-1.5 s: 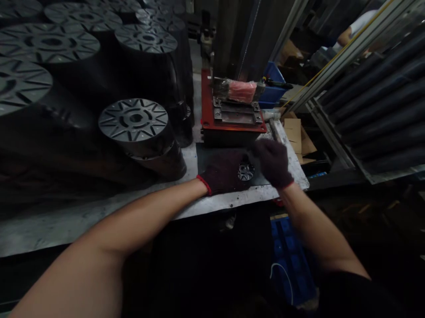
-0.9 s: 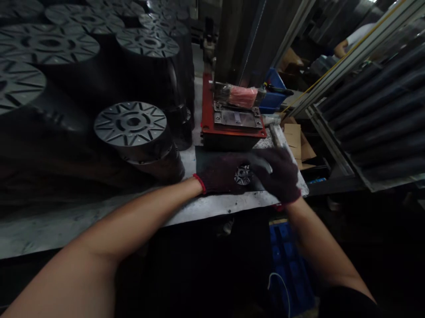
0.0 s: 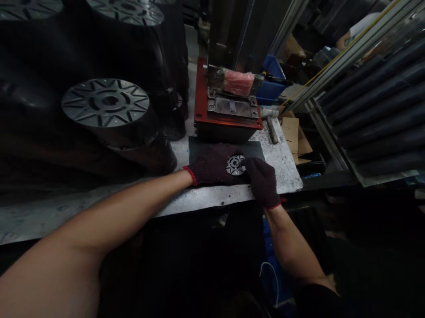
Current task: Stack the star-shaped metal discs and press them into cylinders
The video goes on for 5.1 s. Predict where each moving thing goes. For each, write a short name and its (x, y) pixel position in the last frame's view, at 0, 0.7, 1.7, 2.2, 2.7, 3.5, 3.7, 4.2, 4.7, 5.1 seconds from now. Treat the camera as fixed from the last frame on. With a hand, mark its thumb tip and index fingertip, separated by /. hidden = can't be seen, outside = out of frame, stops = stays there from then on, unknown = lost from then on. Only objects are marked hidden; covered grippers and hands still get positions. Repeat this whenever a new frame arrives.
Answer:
right hand: (247, 160)/(240, 164) (256, 122)/(248, 123) (238, 163)/(233, 167) (224, 116)/(224, 105) (243, 156)/(240, 167) (243, 155)/(239, 168) (244, 156)/(238, 167) (242, 159)/(238, 151) (264, 125)/(252, 127) (246, 157)/(238, 162)

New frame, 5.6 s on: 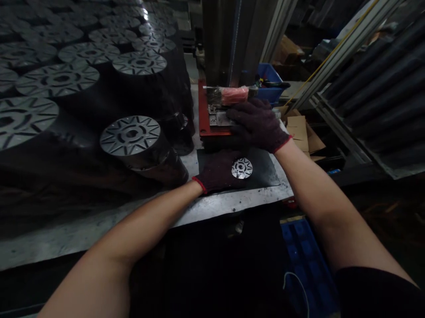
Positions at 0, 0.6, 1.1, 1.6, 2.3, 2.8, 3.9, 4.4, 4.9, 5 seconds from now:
right hand: (230, 128)/(226, 117) (254, 163)/(246, 169) (243, 160)/(236, 147) (251, 145)/(247, 158) (231, 132)/(228, 114) (249, 162)/(247, 171) (248, 168)/(243, 171) (226, 131)/(225, 115) (258, 158)/(249, 163) (255, 159)/(248, 165)

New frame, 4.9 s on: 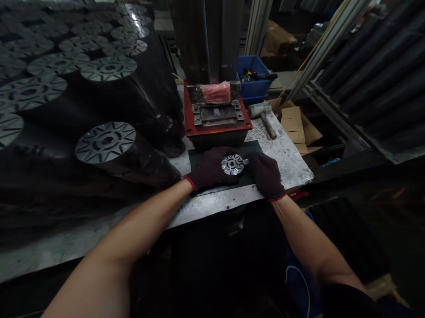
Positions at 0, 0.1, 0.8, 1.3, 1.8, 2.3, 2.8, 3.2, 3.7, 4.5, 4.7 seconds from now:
right hand: (248, 155)/(240, 160) (245, 155)/(239, 162) (233, 122)/(229, 123) (239, 159)/(236, 165) (217, 130)/(209, 115) (241, 151)/(238, 160) (214, 128)/(211, 115) (239, 152)/(238, 163) (235, 158)/(228, 150) (246, 153)/(239, 157) (245, 152)/(239, 155)

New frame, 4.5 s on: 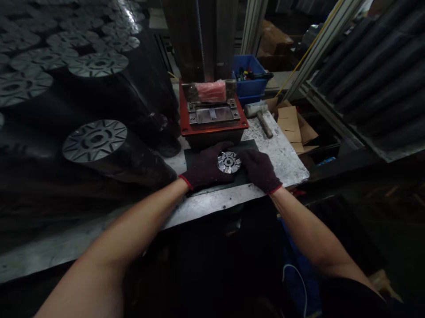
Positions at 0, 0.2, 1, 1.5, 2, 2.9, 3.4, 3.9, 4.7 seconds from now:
gray-headed mallet: (260, 117) (260, 117) (260, 117) (260, 117) (260, 117) (260, 117) (259, 111) (268, 74) (249, 70)
right hand: (242, 152)/(236, 156) (241, 151)/(236, 154) (211, 122)/(210, 116) (238, 128)/(234, 131) (237, 157)/(231, 159) (238, 165)/(232, 166) (258, 121)/(262, 118) (264, 93)/(268, 104) (207, 126)/(204, 116)

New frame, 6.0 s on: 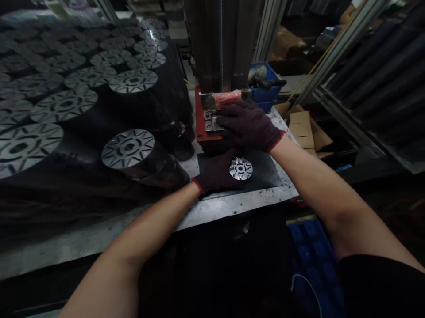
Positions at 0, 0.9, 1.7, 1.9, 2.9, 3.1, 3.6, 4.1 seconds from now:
left hand: (246, 186)/(240, 147) (244, 184)/(245, 147) (245, 186)/(244, 147) (245, 185)/(244, 147) (247, 180)/(252, 167) (247, 178)/(252, 169) (247, 187)/(245, 149) (246, 184)/(244, 148)
right hand: (222, 131)/(217, 122) (246, 164)/(244, 169) (264, 148)/(259, 148) (262, 156)/(255, 157) (227, 133)/(221, 120) (222, 131)/(223, 121) (266, 164)/(265, 165) (261, 164)/(254, 160)

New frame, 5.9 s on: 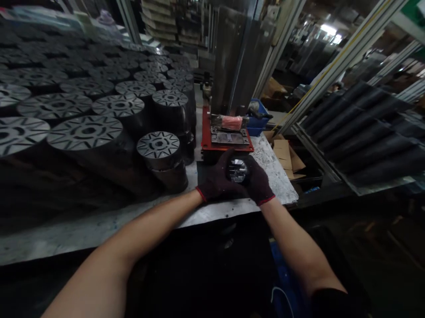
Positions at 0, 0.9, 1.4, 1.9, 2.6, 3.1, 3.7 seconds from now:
star-slotted metal rotor core: (238, 171) (239, 180) (257, 163) (262, 154) stops
star-slotted metal rotor core: (160, 150) (160, 150) (196, 166) (224, 178) (237, 181) stops
left hand: (247, 184)/(236, 151) (237, 176)/(243, 170) unknown

